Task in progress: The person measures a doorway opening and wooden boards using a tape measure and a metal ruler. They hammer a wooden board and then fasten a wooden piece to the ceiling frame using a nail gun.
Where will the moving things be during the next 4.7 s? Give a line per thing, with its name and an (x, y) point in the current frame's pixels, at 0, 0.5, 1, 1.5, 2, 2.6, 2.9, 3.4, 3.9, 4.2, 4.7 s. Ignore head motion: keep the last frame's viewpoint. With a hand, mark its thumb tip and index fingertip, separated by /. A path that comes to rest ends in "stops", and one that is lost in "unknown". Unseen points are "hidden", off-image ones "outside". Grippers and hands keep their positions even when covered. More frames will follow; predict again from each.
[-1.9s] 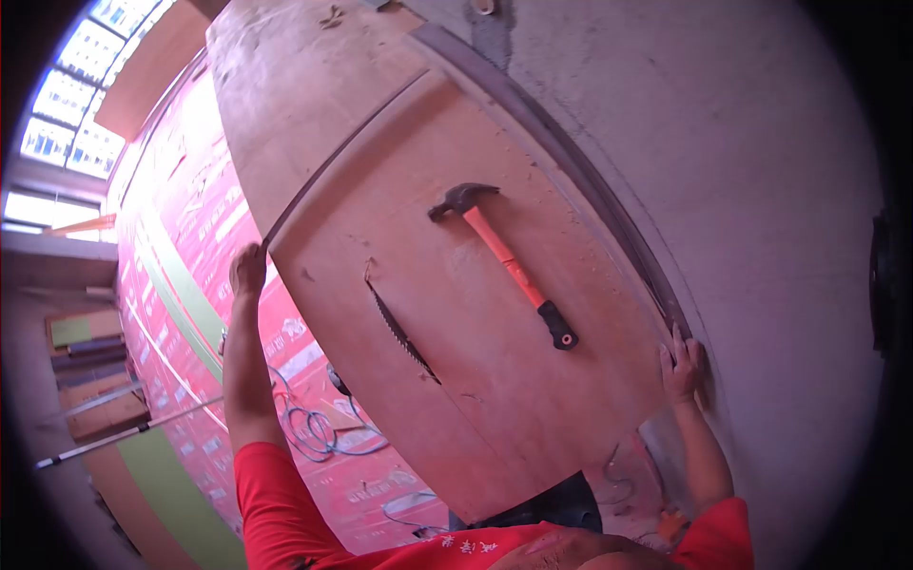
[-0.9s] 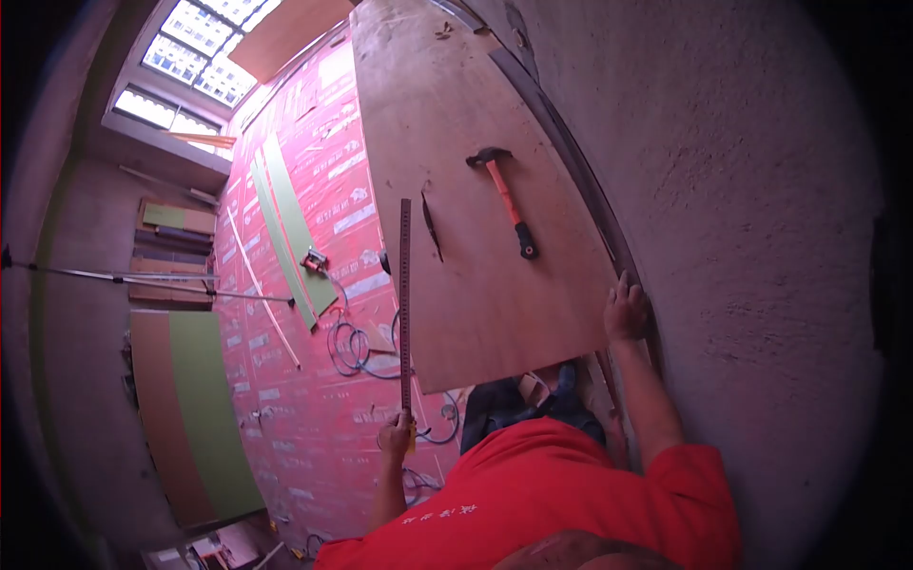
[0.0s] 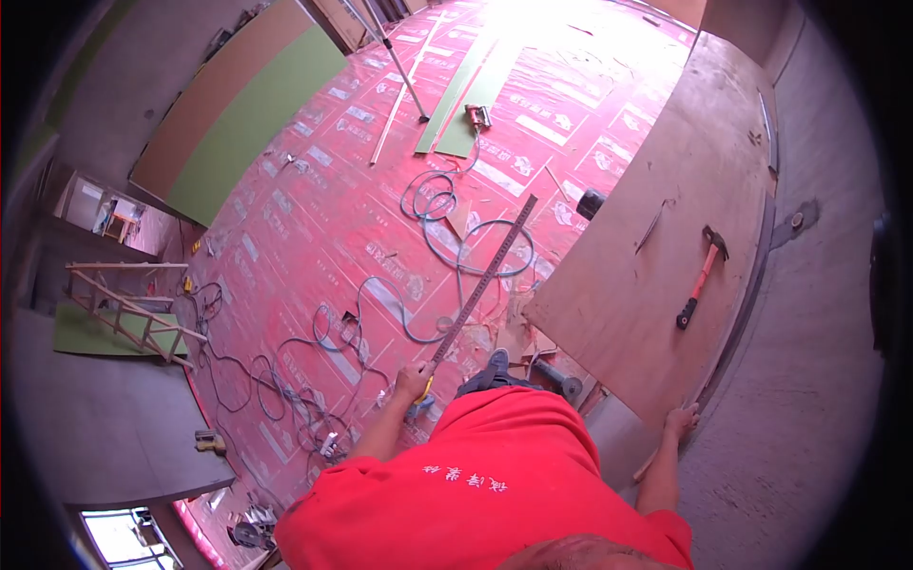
yellow tape measure: (424, 388) (422, 371) (436, 364) (444, 374) (448, 375) (446, 379) (451, 380) (456, 376) (501, 383) (599, 275) (608, 246)
long gray-faced wooden board: (753, 292) (745, 311) (742, 320) (742, 310) (743, 317) (738, 320) (731, 306) (733, 292) stops
left hand: (432, 364)/(428, 371) (435, 346)/(432, 355) (452, 341)/(447, 352) (461, 354)/(455, 361) (462, 359)/(456, 367) (464, 358)/(457, 369) (472, 358)/(463, 368) (475, 358)/(466, 367) (516, 354)/(512, 367) (606, 254)/(602, 268) (610, 235)/(611, 243)
right hand: (685, 407)/(698, 402) (679, 422)/(692, 410) (675, 421)/(691, 407) (673, 421)/(690, 407) (675, 421)/(691, 407) (677, 419)/(690, 406) (665, 403)/(677, 389) (695, 383)/(701, 383) (733, 321)/(733, 320) (761, 283)/(761, 283) (774, 249)/(777, 241)

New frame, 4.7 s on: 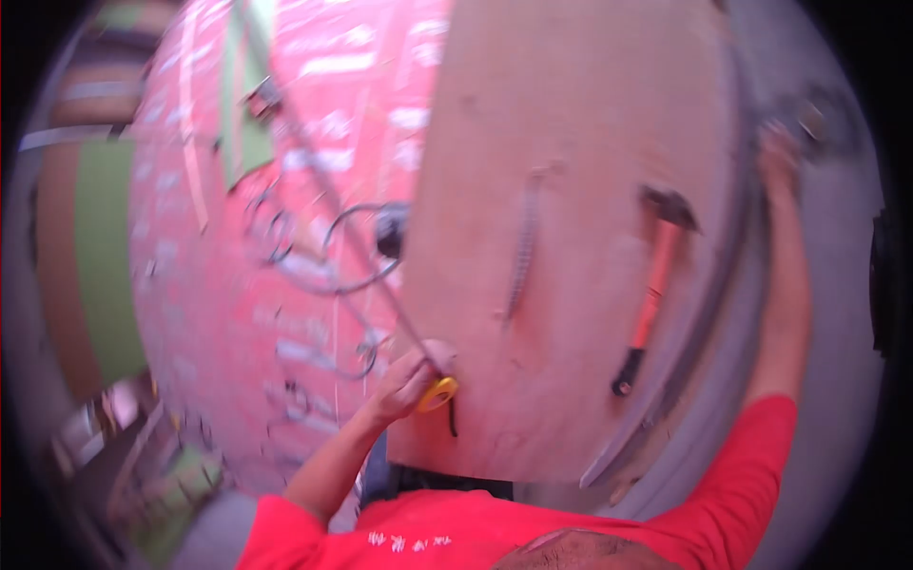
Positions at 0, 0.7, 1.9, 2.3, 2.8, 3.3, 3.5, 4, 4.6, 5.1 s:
yellow tape measure: (437, 395) (434, 392) (421, 369) (408, 412) (358, 516) (353, 509) (347, 492) (342, 465) (362, 465) (399, 405)
long gray-faced wooden board: (728, 249) (728, 249) (728, 249) (728, 249) (728, 249) (680, 315) (682, 295) (726, 306) (725, 343) (723, 375)
thin dark strip: hidden (810, 100) (741, 333) (588, 520) (561, 494) hidden hidden hidden hidden hidden
left hand: (434, 364)/(445, 366) (437, 362)/(445, 372) (435, 359)/(445, 366) (420, 423)/(428, 426) (369, 534)/(375, 531) (365, 522)/(369, 520) (364, 500)/(366, 502) (370, 479)/(365, 475) (405, 485)/(389, 479) (414, 428)/(430, 423)

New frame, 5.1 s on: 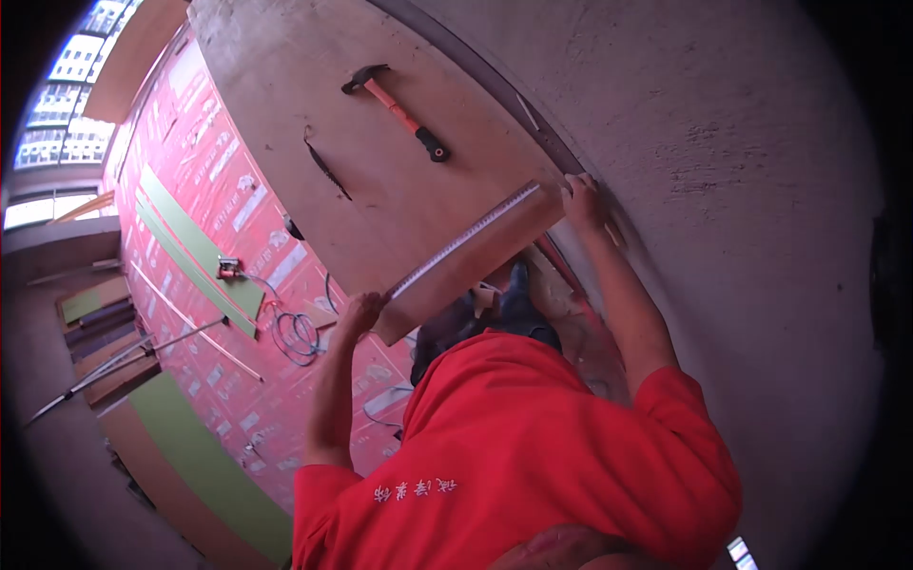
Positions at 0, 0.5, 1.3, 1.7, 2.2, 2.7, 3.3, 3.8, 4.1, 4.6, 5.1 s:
yellow tape measure: (371, 308) (391, 298) (392, 296) (369, 327) (386, 313) (366, 270) (368, 259) stops
long gray-faced wooden board: (485, 74) (480, 92) (459, 75) (466, 64) (426, 44) (426, 44) (471, 69) (430, 58) (518, 106) outside (452, 129)
pencil: (528, 111) (528, 111) (528, 111) (528, 111) (525, 103) (420, 132) (368, 180) stops
left hand: (376, 305)/(387, 296) (397, 286)/(394, 293) (398, 286)/(397, 293) (384, 309)/(382, 324) (368, 275)/(375, 275) (371, 237)/(368, 231) (372, 228)/(361, 213) (407, 153)/(401, 121) (469, 81)/(455, 35) unknown
right hand: (564, 189)/(569, 177) (563, 186)/(567, 176) (562, 185)/(564, 168) (560, 182)/(565, 168) (529, 116)/(535, 123) (426, 137)/(428, 133) (499, 137)/(512, 129) (519, 126)/(534, 123) (565, 164)/(586, 197) (528, 210)/(551, 121) (546, 252)/(553, 231)

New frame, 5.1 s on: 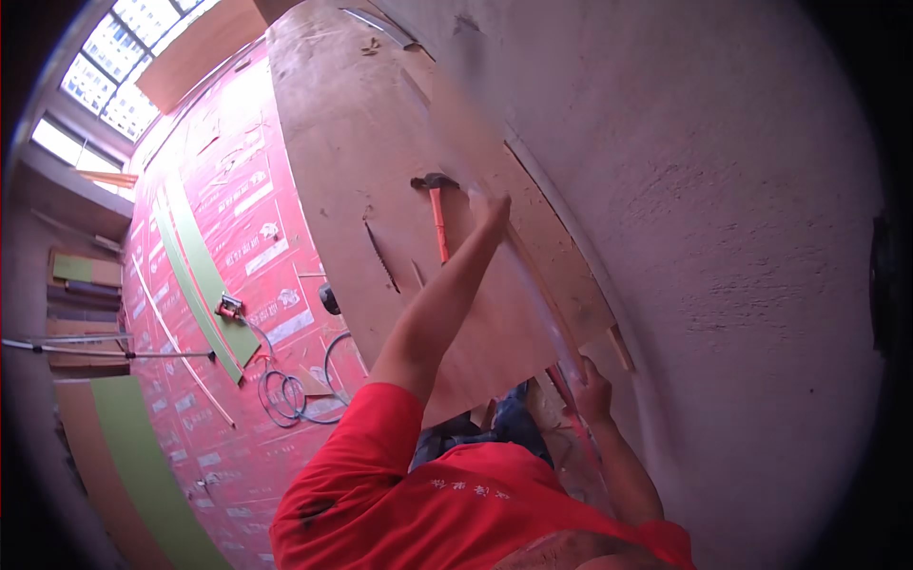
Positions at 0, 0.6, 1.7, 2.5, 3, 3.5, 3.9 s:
long gray-faced wooden board: (506, 249) (534, 200) (529, 182) (540, 175) stops
metal ruler: (379, 26) (379, 26) (379, 26) (379, 26) (379, 26) (391, 33) (319, 60)
left hand: (504, 196)/(489, 192) (544, 186)/(532, 183) (285, 472)/(282, 463) (108, 207)/(111, 211) (316, 61)/(323, 52) (394, 34)/(402, 28) (300, 62)/(317, 52)
right hand: (575, 373)/(583, 356) (576, 267)/(578, 256) (491, 286)/(510, 268) (290, 208)/(294, 194) (332, 207)/(345, 206) (233, 233)/(237, 241) (193, 250)/(197, 257)

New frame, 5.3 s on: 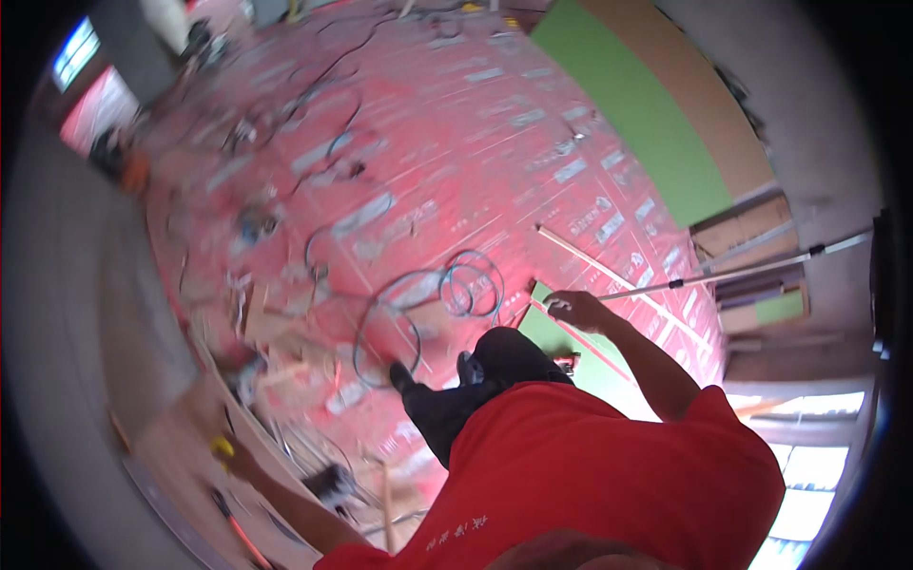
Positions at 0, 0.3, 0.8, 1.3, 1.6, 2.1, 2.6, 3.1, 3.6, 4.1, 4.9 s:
yellow tape measure: (222, 449) (211, 435) (569, 110) (649, 90) (690, 47) (695, 55) (656, 34) (656, 33) (656, 33) (654, 32) (576, 17)
left hand: (228, 437)/(207, 446) (215, 417)/(200, 431) (571, 127)/(558, 114) outside outside (556, 42)/(549, 43) (575, 50)/(569, 53) (597, 55)/(592, 59) (600, 53)/(595, 57) (604, 54)/(598, 58) (559, 21)/(555, 22)
right hand: (552, 314)/(549, 304) (574, 292)/(572, 288) (565, 109)/(552, 110) (632, 117)/(627, 120) (694, 92)/(697, 97) (686, 49)/(688, 51) (649, 29)/(650, 30) (647, 28)/(649, 29) (646, 29)/(649, 30) (646, 30)/(648, 30) (558, 24)/(552, 27)

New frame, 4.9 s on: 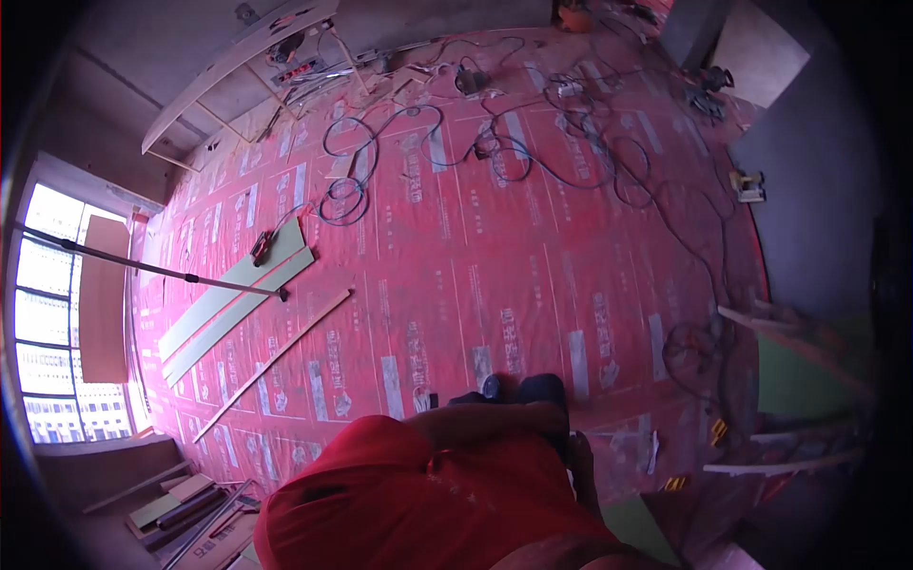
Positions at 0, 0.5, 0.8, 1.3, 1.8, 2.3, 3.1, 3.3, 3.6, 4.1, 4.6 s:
yellow tape measure: (562, 478) (560, 230) (517, 147) (471, 42) (381, 32) (298, 124) hidden hidden hidden (232, 236) (276, 134)
red nail gun: (262, 248) (262, 248) (262, 248) (262, 248) (262, 248) (262, 248) (262, 248) (260, 255) (262, 241) (330, 84) (408, 20)
blue air hose: (342, 201) (342, 201) (342, 201) (342, 201) (342, 201) (342, 201) (342, 201) (342, 201) (345, 221) (348, 189) (371, 140)
left hand: (560, 430)/(564, 425) (542, 222)/(539, 226) (508, 135)/(507, 140) (469, 42)/(474, 41) (375, 29)/(377, 33) (287, 128)/(290, 133) (298, 206)/(304, 208) (302, 224)/(308, 225) (293, 235)/(298, 238) (237, 226)/(239, 236) (280, 132)/(279, 132)
right hand: (568, 441)/(569, 432) (553, 222)/(554, 220) (513, 146)/(517, 147) (470, 33)/(471, 39) (399, 14)/(400, 19) (315, 69)/(319, 72) (259, 238)/(261, 238) (262, 253)/(261, 253) (260, 237)/(261, 237) (328, 85)/(331, 86) (402, 21)/(410, 23)

